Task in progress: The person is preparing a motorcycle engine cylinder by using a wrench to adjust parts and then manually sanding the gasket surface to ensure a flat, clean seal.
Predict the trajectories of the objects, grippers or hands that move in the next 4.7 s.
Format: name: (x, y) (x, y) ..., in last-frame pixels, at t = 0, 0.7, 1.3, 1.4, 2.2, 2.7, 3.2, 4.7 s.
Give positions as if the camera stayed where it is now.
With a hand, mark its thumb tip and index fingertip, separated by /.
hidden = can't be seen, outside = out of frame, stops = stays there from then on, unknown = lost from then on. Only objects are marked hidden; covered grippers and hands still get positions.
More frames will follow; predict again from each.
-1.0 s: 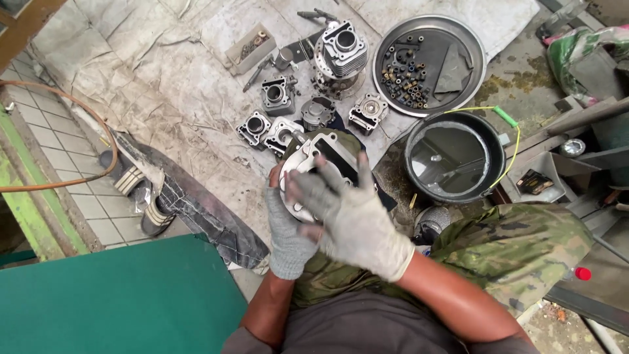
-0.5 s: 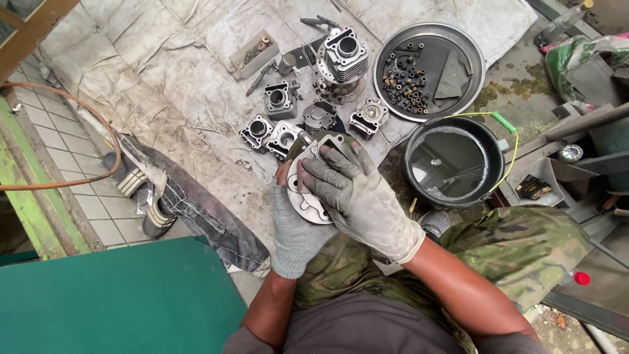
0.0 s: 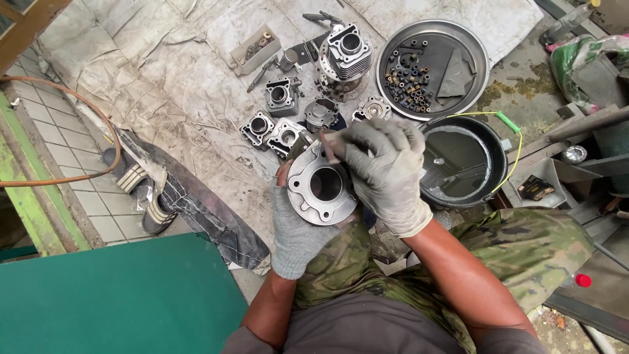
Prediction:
small piece of sandpaper: (327, 148) (301, 169) (280, 186) (277, 189) (302, 138) (345, 157) (333, 186) (348, 172)
left hand: (349, 203)/(293, 166) (303, 202)/(290, 158) (297, 188)/(295, 153) (285, 183)/(290, 155) (280, 168)/(297, 146) (353, 217)/(296, 163) (345, 189)/(285, 164) (339, 200)/(287, 170)
right hand: (333, 148)/(327, 138) (298, 212)/(292, 171) (303, 192)/(294, 141) (287, 238)/(282, 186) (307, 179)/(302, 135) (355, 200)/(349, 168) (338, 231)/(329, 195) (349, 220)/(346, 178)

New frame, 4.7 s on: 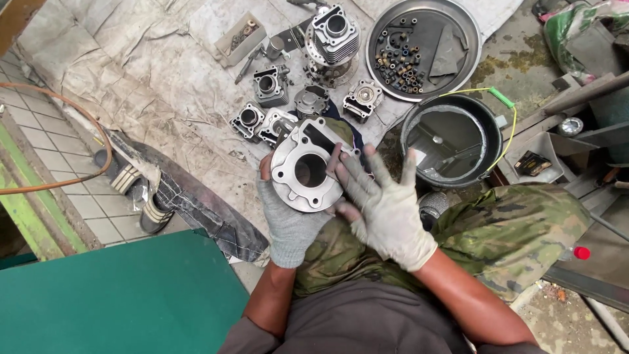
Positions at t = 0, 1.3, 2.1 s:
finned aluminum engine cylinder: (310, 168) (300, 160) (327, 179)
left hand: (329, 188)/(272, 161) (331, 202)/(272, 143) (301, 171)/(270, 142)
right hand: (338, 208)/(333, 166) (356, 142)/(349, 136) (342, 107)/(333, 97)

